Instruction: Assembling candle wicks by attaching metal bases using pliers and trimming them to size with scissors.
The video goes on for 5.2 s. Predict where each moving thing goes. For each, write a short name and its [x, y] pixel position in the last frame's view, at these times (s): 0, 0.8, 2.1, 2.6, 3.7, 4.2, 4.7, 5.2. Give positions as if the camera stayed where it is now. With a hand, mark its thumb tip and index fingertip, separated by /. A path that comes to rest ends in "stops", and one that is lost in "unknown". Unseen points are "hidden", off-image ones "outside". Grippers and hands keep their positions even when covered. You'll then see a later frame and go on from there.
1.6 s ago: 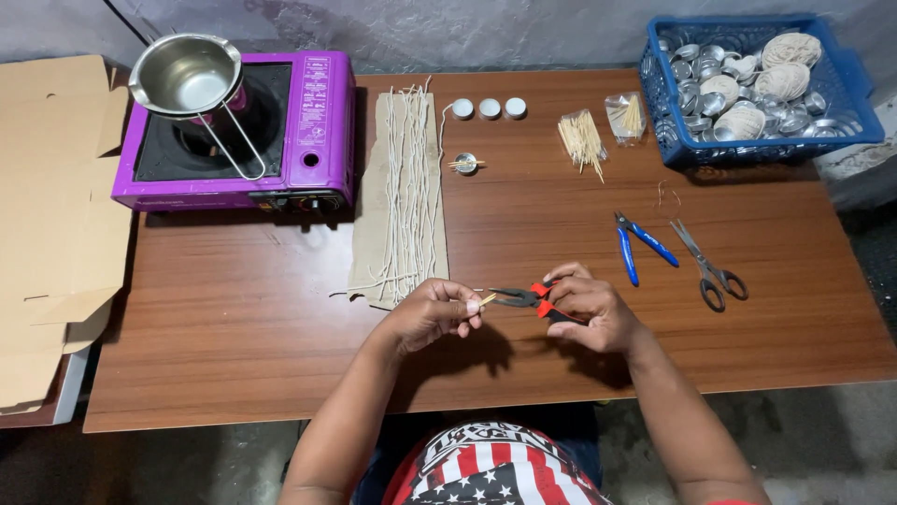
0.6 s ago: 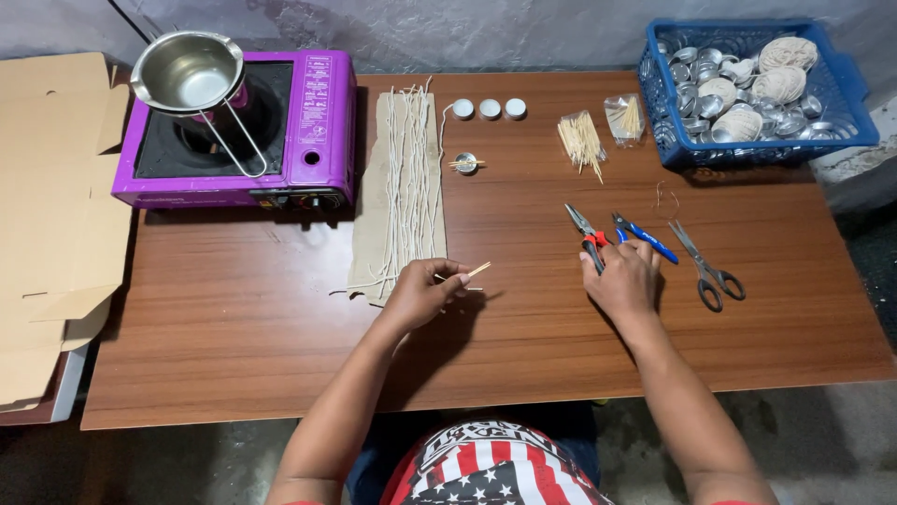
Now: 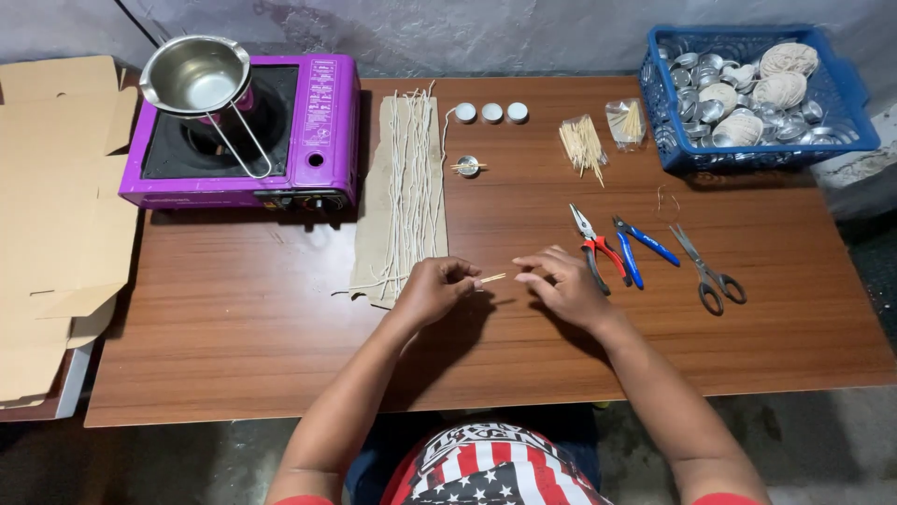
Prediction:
toothpick wick holder: [486, 281] [488, 282] [492, 280] [494, 290] [490, 302] [491, 280] [486, 285] [484, 293]
left hand: [475, 283]/[476, 273] [475, 284]/[478, 270] [477, 285]/[475, 270] [480, 293]/[471, 283] [486, 302]/[467, 288] [460, 279]/[466, 272] [479, 291]/[476, 285] [482, 298]/[476, 291]
right hand: [518, 277]/[515, 264] [500, 284]/[496, 279] [510, 283]/[506, 277] [505, 293]/[503, 288] [498, 306]/[496, 301] [505, 283]/[502, 278] [503, 288]/[499, 284] [496, 294]/[494, 290]

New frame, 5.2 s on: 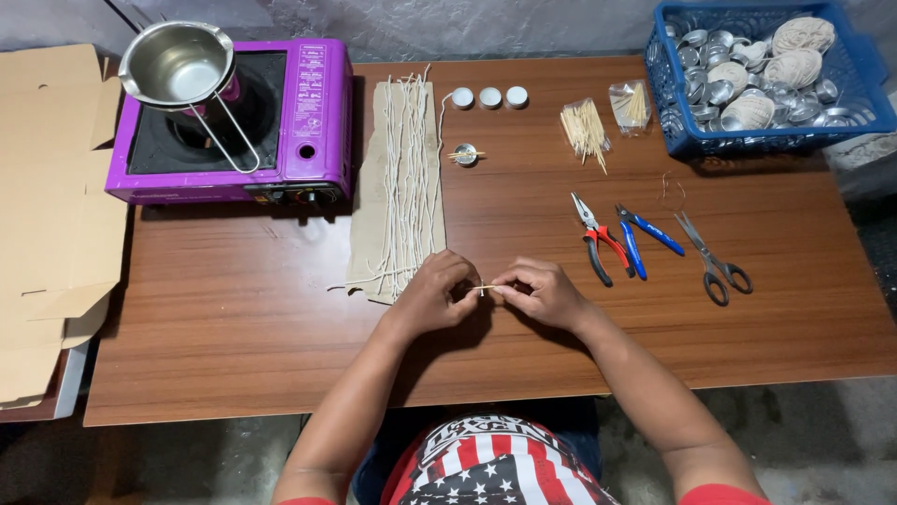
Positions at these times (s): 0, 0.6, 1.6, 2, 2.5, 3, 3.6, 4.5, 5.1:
toothpick wick holder: [484, 288] [484, 289] [485, 286] [486, 285] [489, 279] [492, 280] [487, 275] [481, 270] [476, 267]
left hand: [481, 293]/[475, 286] [483, 295]/[477, 287] [482, 292]/[477, 286] [484, 290]/[479, 285] [471, 286]/[463, 281] [476, 286]/[478, 279] [472, 281]/[471, 276] [469, 276]/[466, 273] [464, 273]/[461, 272]
right hand: [496, 289]/[494, 285] [495, 289]/[492, 286] [499, 291]/[499, 286] [501, 289]/[499, 284] [506, 284]/[503, 278] [509, 286]/[506, 279] [601, 201]/[598, 190] [693, 86]/[686, 65] [674, 92]/[686, 77]

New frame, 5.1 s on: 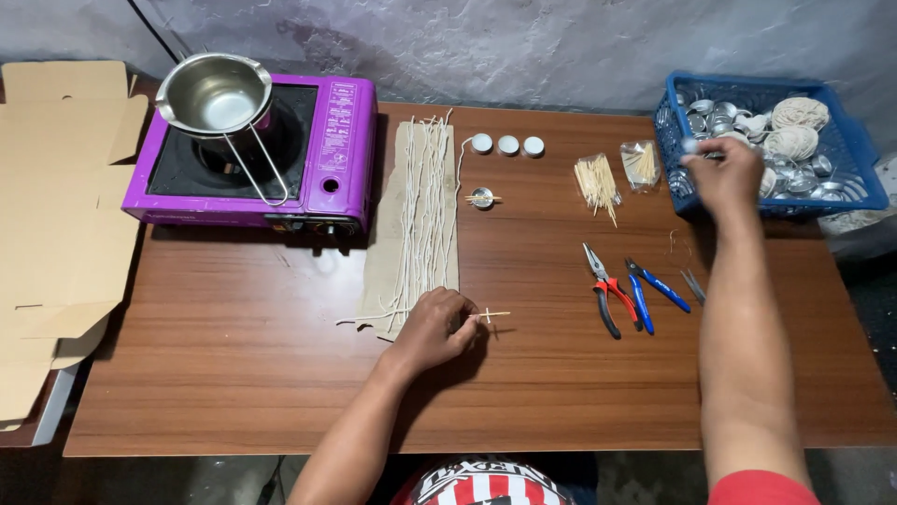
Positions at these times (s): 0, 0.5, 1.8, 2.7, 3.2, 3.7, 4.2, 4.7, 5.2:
toothpick wick holder: [488, 314] [485, 316] [483, 317] [476, 302] [479, 285] [481, 225] stops
aluminium tealight cup: [691, 146] [503, 230] [481, 226] stops
long white wick string: [391, 314] [391, 314] [391, 314] [391, 314] [391, 314] [391, 314] [391, 314] [391, 314] [358, 319]
left hand: [476, 320]/[472, 318] [475, 320]/[471, 317] [475, 321]/[470, 317] [463, 303]/[461, 305] [459, 292]/[461, 284] [468, 306]/[467, 300] [469, 307]/[467, 301] [467, 307]/[467, 301] [434, 303]/[437, 297]
right hand: [684, 160]/[695, 148] [502, 244]/[503, 236] [473, 241]/[487, 215] [495, 268]/[493, 263] [501, 282]/[497, 278] [498, 225]/[494, 217] [496, 224]/[493, 217] [498, 225]/[493, 213] [533, 267]/[527, 256]

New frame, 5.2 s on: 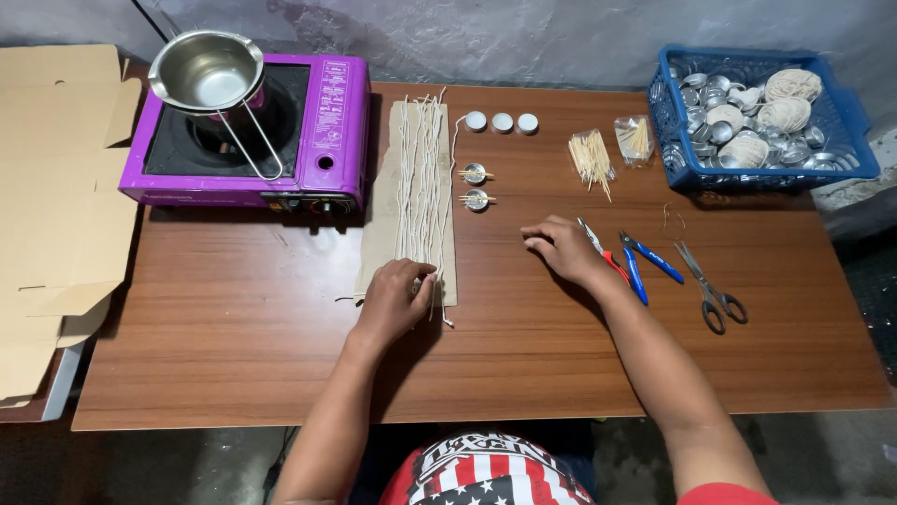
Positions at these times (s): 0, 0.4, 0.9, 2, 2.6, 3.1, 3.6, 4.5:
grey-handled scissors: [706, 288] [706, 288] [705, 286] [704, 285] [635, 277] [488, 336] [480, 328] [479, 326]
long white wick string: [357, 297] [400, 285] [401, 285] [455, 279] [458, 288] [463, 292] [466, 299] [466, 301]
left hand: [431, 277]/[434, 272] [392, 292]/[403, 278] [394, 289]/[395, 281] [448, 282]/[445, 281] [455, 295]/[454, 289] [457, 299]/[456, 295] [460, 306]/[459, 300] [463, 309]/[461, 304]
right hand: [529, 241]/[523, 231] [567, 267]/[562, 261] [730, 282]/[719, 272] [708, 309]/[713, 289] [622, 317]/[629, 283] [486, 359]/[480, 357] [471, 351]/[471, 344] [469, 352]/[471, 346]

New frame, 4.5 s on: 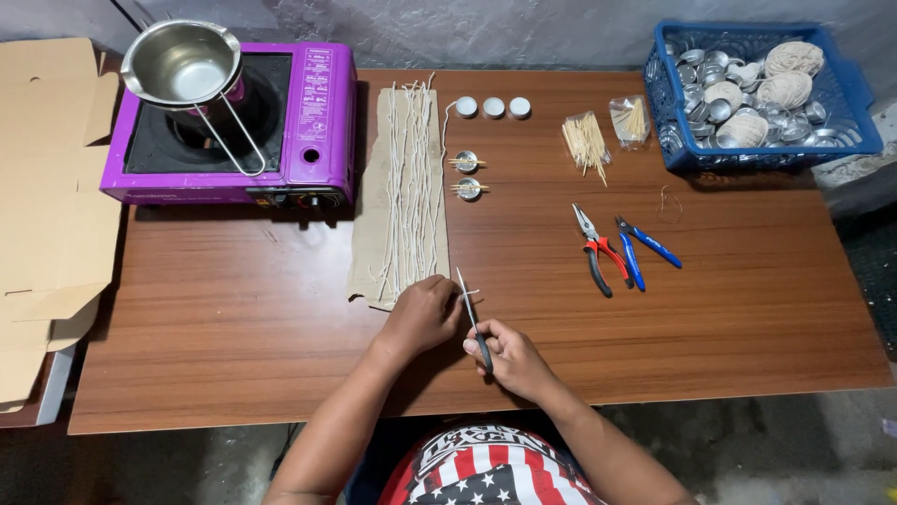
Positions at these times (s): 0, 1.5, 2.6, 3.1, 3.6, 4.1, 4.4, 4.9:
grey-handled scissors: [474, 320] [475, 323] [560, 271] [729, 236] [723, 234] stops
long white wick string: [461, 293] [461, 297] [425, 290] [416, 288] [383, 287] stops
left hand: [459, 302]/[456, 296] [459, 303]/[460, 299] [428, 290]/[431, 285] [411, 295]/[418, 277] [501, 280]/[483, 277] [477, 266]/[480, 265] [472, 266]/[467, 262] [430, 255]/[427, 247]
right hand: [465, 345]/[467, 339] [469, 343]/[469, 343] [557, 312]/[559, 278] [721, 259]/[737, 243] [732, 253]/[738, 236] [728, 252]/[731, 237] [729, 250]/[730, 238] [606, 180]/[614, 173]

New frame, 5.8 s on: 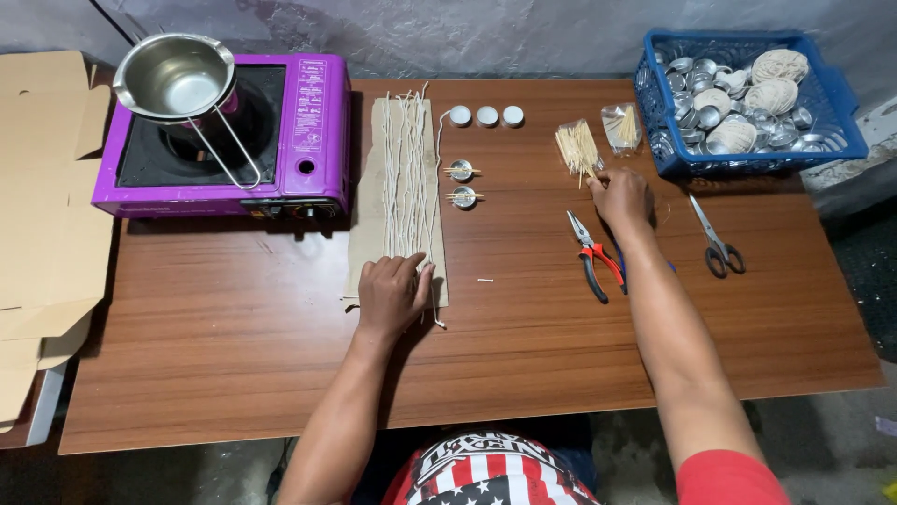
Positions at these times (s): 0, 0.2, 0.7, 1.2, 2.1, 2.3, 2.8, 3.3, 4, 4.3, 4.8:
pair of wooden toothpicks: [594, 175] [595, 174] [594, 174] [596, 173] [473, 270] [472, 271] [471, 275] [475, 279] [477, 278] [475, 280] [464, 274]
left hand: [430, 269]/[423, 258] [427, 269]/[422, 259] [430, 269]/[423, 258] [429, 268]/[424, 259] [474, 271]/[468, 258] [473, 273]/[465, 253] [466, 267]/[458, 251] [468, 269]/[458, 251] [465, 272]/[460, 260] [467, 284]/[468, 277] [450, 280]/[452, 278]
right hand: [592, 185]/[599, 178] [592, 182]/[595, 180] [603, 183]/[597, 185] [597, 185]/[594, 187] [481, 282]/[478, 276] [480, 284]/[479, 274] [484, 287]/[478, 273] [484, 287]/[479, 271] [488, 283]/[483, 276] [486, 284]/[483, 280] [534, 245]/[532, 237]

